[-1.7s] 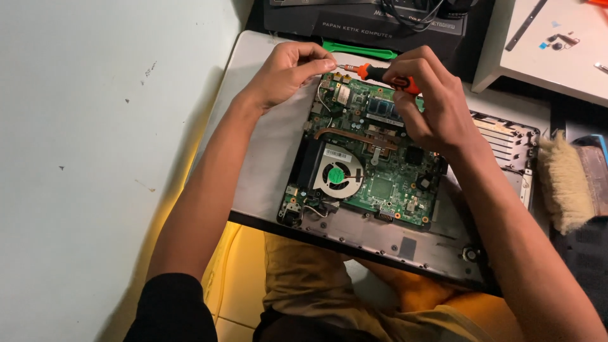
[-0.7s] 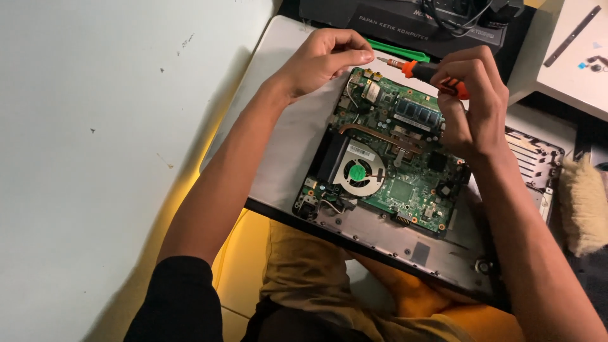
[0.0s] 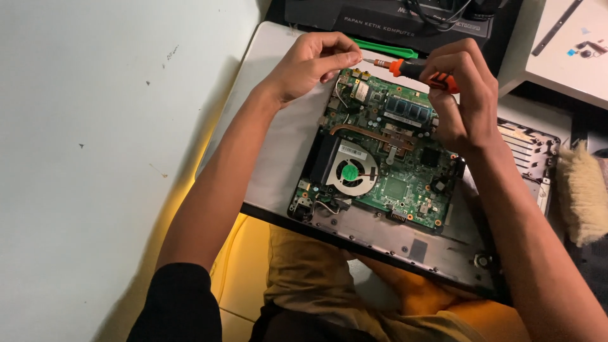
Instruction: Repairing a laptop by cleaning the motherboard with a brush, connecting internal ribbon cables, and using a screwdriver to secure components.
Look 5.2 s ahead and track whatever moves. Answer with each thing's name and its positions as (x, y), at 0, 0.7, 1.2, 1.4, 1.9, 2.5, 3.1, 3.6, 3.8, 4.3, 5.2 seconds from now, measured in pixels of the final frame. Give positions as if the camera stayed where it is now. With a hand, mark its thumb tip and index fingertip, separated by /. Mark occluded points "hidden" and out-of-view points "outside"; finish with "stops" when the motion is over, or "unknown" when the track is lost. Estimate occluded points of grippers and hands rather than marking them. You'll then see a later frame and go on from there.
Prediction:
orange and black screwdriver: (414, 70) (406, 66) (406, 82) (390, 90) (377, 88) (361, 84) (359, 57) (355, 54) (362, 53) (360, 59) (357, 50)
tiny screw: (362, 59) (358, 46) (361, 88) (353, 97) (352, 96) (351, 96) hidden hidden hidden hidden hidden
left hand: (358, 57)/(363, 62) (355, 48)/(357, 50) (362, 91)/(361, 87) (353, 100)/(353, 95) (351, 98)/(353, 94) (351, 98)/(351, 94) (347, 100)/(348, 93) (346, 97)/(349, 94) (348, 97)/(350, 89) (339, 81)/(352, 79) (354, 73)/(351, 71)
right hand: (439, 94)/(427, 80) (432, 87)/(423, 69) (430, 72)/(422, 67) (408, 83)/(403, 81) (391, 81)/(393, 75) (367, 70)/(372, 63) (350, 61)/(387, 53) (353, 64)/(362, 39) (363, 59)/(380, 47) (363, 45)/(369, 37) (333, 47)/(379, 33)

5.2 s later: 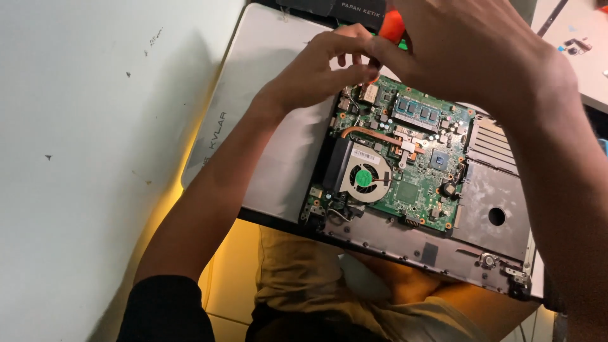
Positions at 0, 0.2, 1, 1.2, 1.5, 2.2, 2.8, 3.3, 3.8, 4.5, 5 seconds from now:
orange and black screwdriver: (383, 44) (389, 42) (382, 52) (378, 75) (384, 65) (381, 66) (450, 85) (458, 75) (452, 78) (439, 92) (440, 121)
left hand: (379, 70)/(373, 66) (391, 77)/(362, 85) (356, 61)/(376, 64) (349, 55)/(357, 65) (349, 61)/(362, 78) (352, 55)/(361, 70) (351, 61)/(364, 71) (352, 52)/(363, 67) (352, 61)/(357, 74) (344, 56)/(346, 44) (351, 70)/(362, 71)
right hand: (357, 39)/(408, 26) (361, 31)/(432, 56) (371, 63)/(389, 39) (367, 41)/(413, 41) (387, 45)/(421, 72) (375, 78)/(384, 77) (435, 95)/(451, 85) (454, 85)/(451, 56) (440, 83)/(438, 64) (428, 97)/(424, 79) (425, 123)/(420, 107)

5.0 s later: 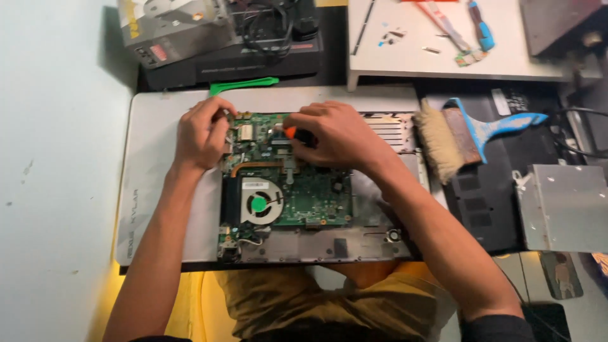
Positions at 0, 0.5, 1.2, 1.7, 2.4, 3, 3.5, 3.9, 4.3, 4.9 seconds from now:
orange and black screwdriver: (301, 136) (301, 136) (285, 149) (289, 151) (294, 149) stops
left hand: (222, 120)/(234, 117) (214, 127)/(216, 130) (227, 126)/(224, 130) (239, 131)/(230, 131) (217, 139)/(226, 132) (243, 123)/(231, 128) (234, 114)/(225, 121) (209, 115)/(214, 101) (159, 106)/(163, 100) (253, 130)/(248, 114)
right hand: (292, 141)/(285, 130) (296, 146)/(282, 126) (285, 138)/(284, 125) (285, 142)/(283, 131) (307, 117)/(304, 111) (403, 264)/(341, 261) (467, 304)/(455, 337) (350, 246)/(345, 198) (352, 256)/(346, 203) (392, 211)/(395, 169)

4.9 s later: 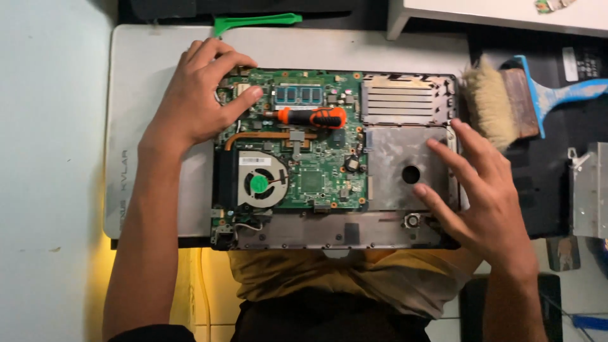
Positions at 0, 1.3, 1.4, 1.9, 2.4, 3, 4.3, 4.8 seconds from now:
blue-handled paintbrush: (526, 101) (526, 101) (526, 101) (526, 101) (526, 101) (532, 89) (277, 57) (275, 68)
open laptop chassis with motherboard: (335, 160) (337, 163) (334, 161) (345, 158) (336, 157) (335, 159) (346, 153) (346, 153)
left hand: (257, 89)/(252, 67) (270, 123)/(260, 75) (263, 121)/(254, 75) (260, 111)/(257, 79) (255, 100)/(266, 71) (270, 109)/(271, 82) unknown
right hand: (420, 194)/(430, 145) (402, 254)/(415, 194) (401, 247)/(412, 196) (401, 254)/(411, 193) (536, 161)/(517, 126) (581, 107)/(600, 70) (287, 71)/(286, 27) (285, 76)/(285, 38)

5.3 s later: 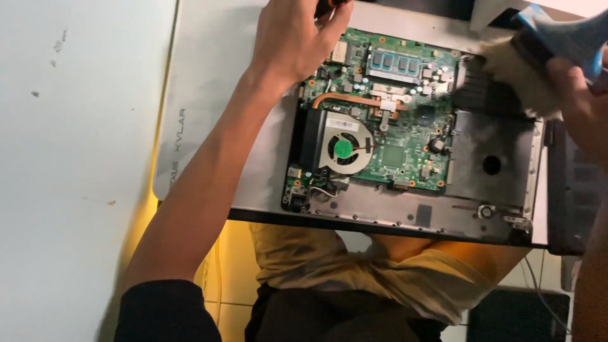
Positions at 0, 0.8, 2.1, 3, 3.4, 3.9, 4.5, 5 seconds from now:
orange and black screwdriver: (325, 8) outside outside (247, 53) (268, 53) (293, 44) stops
blue-handled paintbrush: (546, 49) (418, 50) (466, 122) (478, 189) outside (581, 45) outside outside
open laptop chassis with motherboard: (416, 133) (416, 133) (428, 142) (451, 151) (451, 151) (451, 151) (450, 134) (484, 141)
left hand: (348, 5)/(335, 8) outside (349, 14)/(323, 12) (252, 62)/(242, 40) (266, 68)/(255, 36) (362, 241)/(411, 166) (385, 188)/(389, 183) (404, 189)/(402, 191)
right hand: (561, 57)/(570, 54) (406, 70)/(430, 29) (450, 146)/(476, 103) (469, 197)/(468, 170) (586, 119)/outside (553, 63)/outside outside outside

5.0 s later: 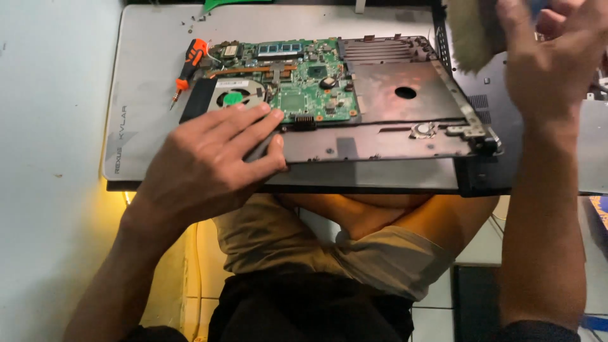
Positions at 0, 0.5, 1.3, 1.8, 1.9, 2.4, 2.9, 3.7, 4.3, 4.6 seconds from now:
blue-handled paintbrush: (500, 23) (324, 57) (315, 47) (210, 163) (277, 122) (448, 102) (587, 68) (510, 75) stops
open laptop chassis with motherboard: (328, 98) (337, 109) (340, 115) (335, 113) stops
black tweezers: (461, 76) (461, 76) (461, 76) (461, 76) (461, 76) (461, 76) (461, 76) (453, 60) (470, 49) (480, 26)
left hand: (277, 149)/(279, 152) (293, 171)/(290, 179) (257, 73)/(281, 61) (229, 64)/(254, 68) (217, 59)/(248, 63) (253, 83)/(264, 80) (254, 85)/(263, 79) outside outside outside/(228, 3)
right hand: outside (334, 83)/(326, 50) (304, 73)/(324, 47) (228, 180)/(214, 152) (285, 143)/(288, 113) (450, 102)/(475, 79) (583, 63)/outside (456, 89)/(467, 77) (480, 74)/(487, 62) (500, 37)/(502, 30)

